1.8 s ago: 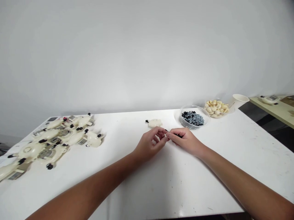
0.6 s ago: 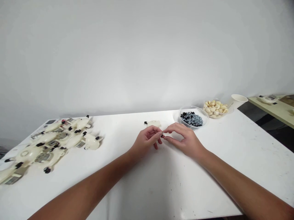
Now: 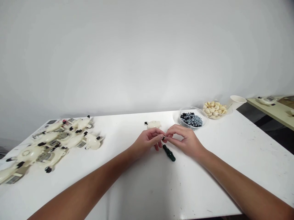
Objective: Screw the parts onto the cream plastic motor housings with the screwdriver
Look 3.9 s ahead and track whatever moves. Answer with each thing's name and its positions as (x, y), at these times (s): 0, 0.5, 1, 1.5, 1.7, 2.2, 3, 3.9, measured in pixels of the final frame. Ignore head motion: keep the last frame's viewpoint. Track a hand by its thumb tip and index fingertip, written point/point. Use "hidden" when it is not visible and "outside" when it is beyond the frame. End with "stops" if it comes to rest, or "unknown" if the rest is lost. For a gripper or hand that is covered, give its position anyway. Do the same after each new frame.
small black plastic part: (164, 138) (165, 131) hidden hidden (192, 81) (188, 85) hidden hidden
left hand: (164, 136)/(165, 138) (166, 130)/(166, 132) unknown
right hand: (166, 138)/(166, 139) (169, 132)/(168, 133) unknown

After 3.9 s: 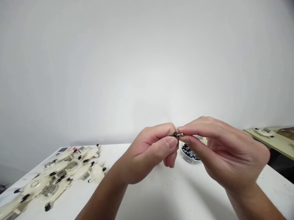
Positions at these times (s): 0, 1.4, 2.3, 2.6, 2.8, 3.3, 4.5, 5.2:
small black plastic part: (174, 135) (174, 141) (173, 141) (172, 140) (171, 141) (170, 143) (172, 138) (176, 144)
small silver screw: (180, 134) (181, 140) (178, 140) (178, 141) (178, 141) (176, 142) (178, 136) (180, 142)
left hand: (178, 139)/(171, 157) (180, 149)/(170, 162) (177, 147)/(169, 159) (174, 146)/(172, 159) (171, 147)/(167, 160) (169, 150)/(159, 156) (172, 144)/(163, 155) (177, 151)/(162, 157)
right hand: (186, 138)/(180, 132) (184, 145)/(178, 144) (182, 141)/(179, 152) (179, 146)/(176, 151) (179, 147)/(176, 155) (178, 145)/(175, 158) (178, 140)/(176, 150) (182, 140)/(191, 161)

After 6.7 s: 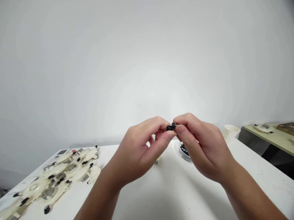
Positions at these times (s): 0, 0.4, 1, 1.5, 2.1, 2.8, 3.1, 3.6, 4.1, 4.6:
small black plastic part: (171, 127) (173, 127) (173, 127) (173, 131) (170, 126) (165, 131) (168, 128) (167, 129) (166, 130) (169, 128)
small silver screw: (176, 125) (177, 125) (178, 126) (175, 126) (173, 125) (171, 127) (171, 127) (170, 128) hidden hidden
left hand: (169, 133)/(168, 142) (172, 133)/(169, 143) (173, 133)/(172, 144) (172, 136)/(172, 140) (170, 131)/(164, 146) (167, 135)/(161, 148) (167, 133)/(159, 146) (167, 129)/(155, 150) (168, 136)/(160, 149) (166, 133)/(161, 140)
right hand: (178, 128)/(178, 139) (180, 124)/(186, 145) (179, 132)/(180, 140) (179, 126)/(195, 145) (174, 131)/(175, 138) (171, 128)/(180, 143) (172, 125)/(182, 141) (171, 132)/(174, 139) (171, 132)/(176, 143) (172, 125)/(185, 139)

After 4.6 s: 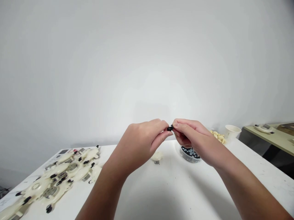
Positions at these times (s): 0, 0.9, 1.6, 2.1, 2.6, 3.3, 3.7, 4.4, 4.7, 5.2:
small black plastic part: (170, 128) (170, 133) (168, 132) (166, 129) (168, 127) (172, 126) (175, 123) (177, 131) (177, 134) (171, 132)
small silver screw: hidden (175, 132) (173, 130) (169, 129) (171, 128) (175, 126) (176, 120) (179, 129) (178, 131) (174, 132)
left hand: (168, 133)/(162, 140) (173, 140)/(159, 150) (164, 125)/(158, 151) (165, 122)/(157, 144) (167, 123)/(166, 138) (168, 124)/(170, 135) (174, 129)/(174, 140) (177, 134)/(176, 146) (175, 136)/(177, 146) (168, 124)/(170, 140)
right hand: (174, 125)/(186, 139) (176, 136)/(178, 142) (175, 134)/(170, 138) (172, 133)/(169, 140) (172, 128)/(172, 141) (180, 122)/(179, 139) (178, 129)/(177, 124) (183, 135)/(178, 130) (182, 139)/(178, 134) (179, 138)/(174, 135)

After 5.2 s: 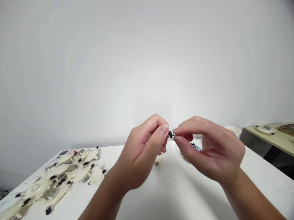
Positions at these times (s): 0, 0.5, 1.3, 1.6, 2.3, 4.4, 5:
small black plastic part: (170, 134) (169, 136) (170, 134) (173, 135) (169, 128) (164, 148) (148, 162)
small silver screw: (174, 134) (170, 138) (172, 134) (175, 135) (171, 130) (166, 147) hidden
left hand: (167, 126)/(169, 142) (167, 125)/(169, 146) (169, 126)/(171, 148) (170, 131)/(172, 146) (167, 129)/(166, 137) (156, 141)/(162, 153) (162, 156)/(160, 164)
right hand: (178, 140)/(174, 138) (176, 142)/(171, 135) (177, 138)/(173, 137) (178, 139)/(176, 139) (174, 133)/(174, 134) (138, 189)/(143, 186) (171, 158)/(167, 160)

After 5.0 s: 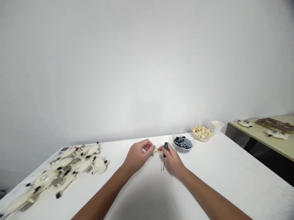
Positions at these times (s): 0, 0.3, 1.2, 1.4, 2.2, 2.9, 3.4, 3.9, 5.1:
green-handled screwdriver: (165, 152) (165, 154) (162, 159) (159, 165) (165, 156) (171, 148) (164, 156) (166, 155) (167, 161)
small black plastic part: (143, 150) (142, 154) (146, 156) (145, 158) (146, 158) (144, 155) (145, 155) (144, 155) (145, 157)
cream plastic motor housing: (155, 150) (152, 152) (152, 154) (152, 155) (153, 158) (153, 158) (153, 159) (152, 157) (153, 155)
left hand: (155, 145)/(153, 152) (141, 152)/(143, 157) (146, 156)/(148, 156) (146, 159)/(147, 157) (144, 157)/(147, 157) (143, 154)/(146, 154) (144, 154)/(147, 156) (143, 153)/(147, 156) (144, 155)/(146, 163)
right hand: (163, 148)/(160, 150) (163, 150)/(159, 149) (158, 156)/(155, 153) (156, 168)/(150, 157) (161, 152)/(160, 156) (168, 147)/(166, 150) (161, 161)/(157, 156) (158, 156)/(161, 163) (160, 151)/(164, 162)

